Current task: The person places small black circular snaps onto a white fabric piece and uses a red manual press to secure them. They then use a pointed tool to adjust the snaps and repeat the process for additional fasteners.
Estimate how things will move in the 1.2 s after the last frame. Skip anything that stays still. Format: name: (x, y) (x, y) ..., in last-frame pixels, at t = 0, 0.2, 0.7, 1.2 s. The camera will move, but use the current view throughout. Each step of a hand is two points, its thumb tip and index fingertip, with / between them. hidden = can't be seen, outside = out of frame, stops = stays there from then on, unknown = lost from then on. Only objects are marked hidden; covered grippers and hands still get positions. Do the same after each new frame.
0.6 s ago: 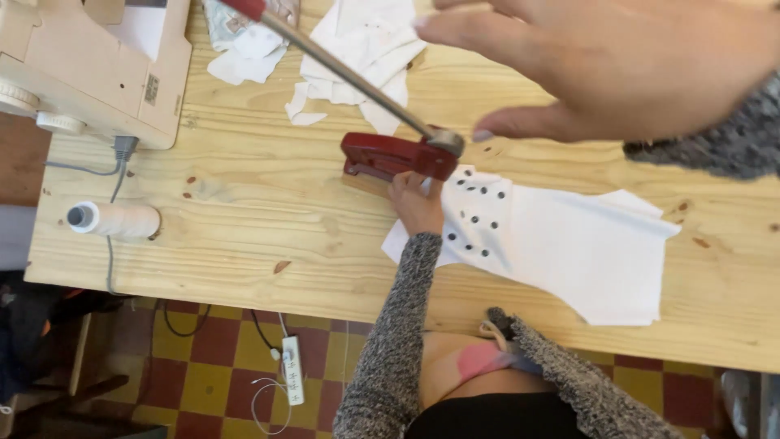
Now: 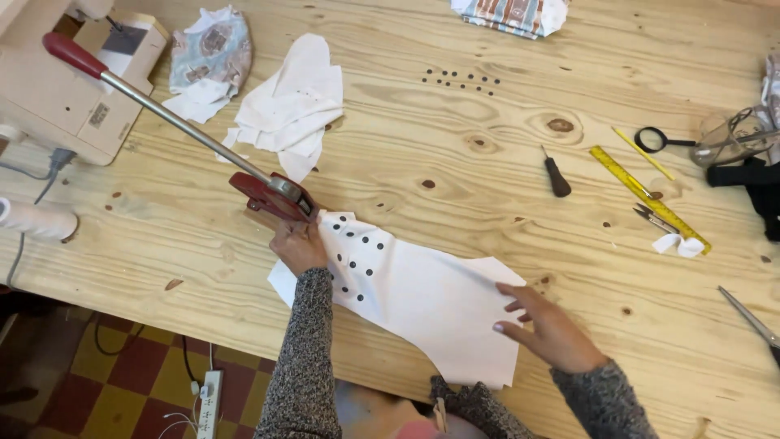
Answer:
white fabric piece with black snaps: (408, 293) (411, 289) (411, 294) (443, 312)
left hand: (316, 215)/(310, 221) (315, 215)/(307, 226) (303, 222)/(304, 232) (382, 253)/(382, 247)
right hand: (496, 328)/(497, 287) (487, 344)/(485, 306) (501, 338)/(500, 307) (506, 337)/(508, 299)

